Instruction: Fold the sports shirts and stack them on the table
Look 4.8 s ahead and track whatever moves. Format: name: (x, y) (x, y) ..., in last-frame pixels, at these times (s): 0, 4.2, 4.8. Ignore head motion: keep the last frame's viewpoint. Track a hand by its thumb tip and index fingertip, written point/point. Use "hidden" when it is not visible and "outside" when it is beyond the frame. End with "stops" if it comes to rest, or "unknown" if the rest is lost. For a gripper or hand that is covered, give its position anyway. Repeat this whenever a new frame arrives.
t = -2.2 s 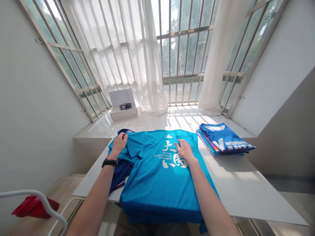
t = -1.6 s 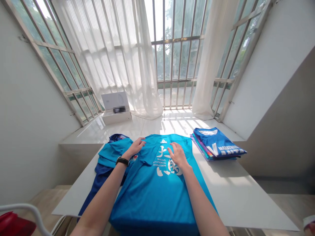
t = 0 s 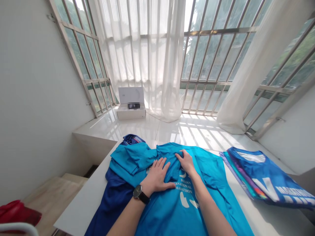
turquoise marathon shirt with white lettering: (181, 193) (185, 205) (187, 192)
left hand: (176, 186)/(171, 162) (160, 159)/(161, 156) (161, 148)/(159, 148)
right hand: (176, 153)/(178, 153) (176, 160)/(180, 160) (178, 158)/(183, 160)

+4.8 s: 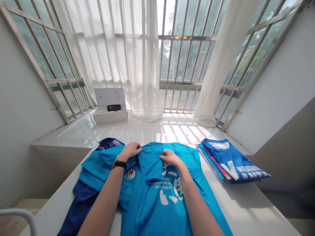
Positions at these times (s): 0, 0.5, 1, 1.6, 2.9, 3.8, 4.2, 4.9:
left hand: (141, 149)/(140, 149) (142, 142)/(142, 143) (141, 147)/(140, 148) (141, 148)/(140, 149) (140, 148)/(140, 148) (141, 149)/(141, 148) (141, 147)/(141, 145) (140, 152)/(143, 149)
right hand: (158, 157)/(163, 158) (160, 152)/(164, 154) (156, 162)/(161, 162) (160, 163)/(162, 160) stops

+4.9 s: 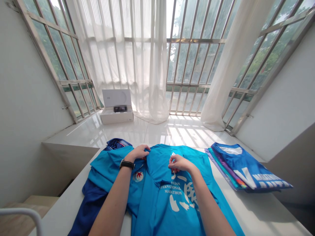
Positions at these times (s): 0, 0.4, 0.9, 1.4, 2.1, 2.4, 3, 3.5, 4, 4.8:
left hand: (148, 154)/(151, 151) (147, 154)/(150, 151) (148, 151)/(149, 150) (144, 150)/(147, 150) (149, 149)/(146, 151) (150, 150)/(147, 150) (156, 153)/(155, 150) (154, 151)/(152, 151) (151, 148)/(150, 149) (150, 147)/(149, 148)
right hand: (168, 167)/(170, 166) (169, 167)/(170, 165) (169, 164)/(170, 163) (170, 163)/(172, 162) (165, 156)/(166, 149) (166, 156)/(165, 153) (164, 154)/(166, 155) (164, 147)/(165, 149) (159, 157)/(167, 159) (161, 159)/(168, 158)

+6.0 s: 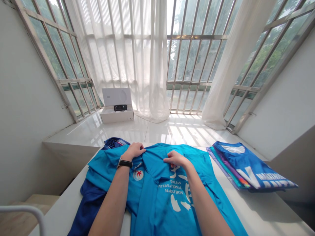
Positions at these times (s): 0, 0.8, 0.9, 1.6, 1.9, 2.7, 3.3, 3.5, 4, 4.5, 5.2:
left hand: (145, 150)/(144, 151) (147, 147)/(146, 148) (146, 147)/(146, 148) (146, 146)/(146, 147) (147, 146)/(146, 147) (147, 146)/(146, 147) (153, 153)/(152, 152) (165, 175)/(162, 169) (163, 186)/(163, 177) (164, 174)/(163, 173) (166, 174)/(165, 173)
right hand: (163, 161)/(170, 161) (162, 161)/(170, 162) (163, 161)/(170, 162) (162, 162)/(169, 161) (163, 162)/(169, 162) (165, 162)/(168, 162) (166, 154)/(167, 158) stops

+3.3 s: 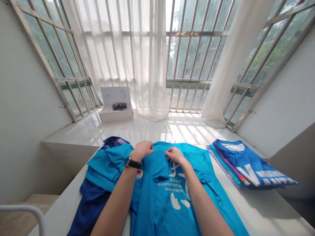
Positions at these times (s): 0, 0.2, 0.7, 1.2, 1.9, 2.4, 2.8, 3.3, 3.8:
turquoise marathon shirt with white lettering: (174, 189) (174, 189) (174, 189) (174, 189) (174, 188) (174, 189) (173, 191) (176, 196) (180, 196)
left hand: (153, 152)/(152, 151) (165, 174)/(162, 167) (163, 185)/(163, 175) (164, 172)/(163, 171) (166, 173)/(165, 172) (171, 172)/(167, 172) (171, 173)/(167, 170) (173, 168)/(167, 168) (190, 157)/(184, 153)
right hand: (165, 152)/(166, 156) (167, 152)/(167, 154) (167, 153)/(167, 154) (167, 153)/(167, 154) (167, 153)/(167, 154) (167, 152)/(167, 153) (178, 146)/(179, 149) (196, 169)/(197, 173) (192, 177)/(196, 174)

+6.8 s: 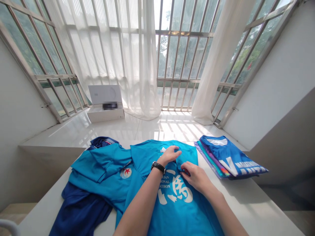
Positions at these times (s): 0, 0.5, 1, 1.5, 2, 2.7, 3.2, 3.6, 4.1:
turquoise marathon shirt with white lettering: (166, 189) (167, 189) (166, 188) (166, 188) (166, 188) (167, 189) (169, 206) (167, 204) (169, 202)
left hand: (182, 152)/(180, 148) (181, 152)/(180, 147) (180, 153)/(179, 148) (179, 156)/(180, 147) (179, 154)/(181, 147) (185, 164)/(184, 153) (171, 153)/(171, 145) (154, 163)/(153, 154) (152, 157)/(150, 149)
right hand: (183, 171)/(182, 172) (182, 171)/(181, 172) (182, 172)/(180, 172) (181, 172)/(180, 173) (184, 163)/(184, 167) (186, 163)/(187, 155) (188, 163)/(188, 154) (177, 165)/(178, 155) (175, 157)/(177, 149)

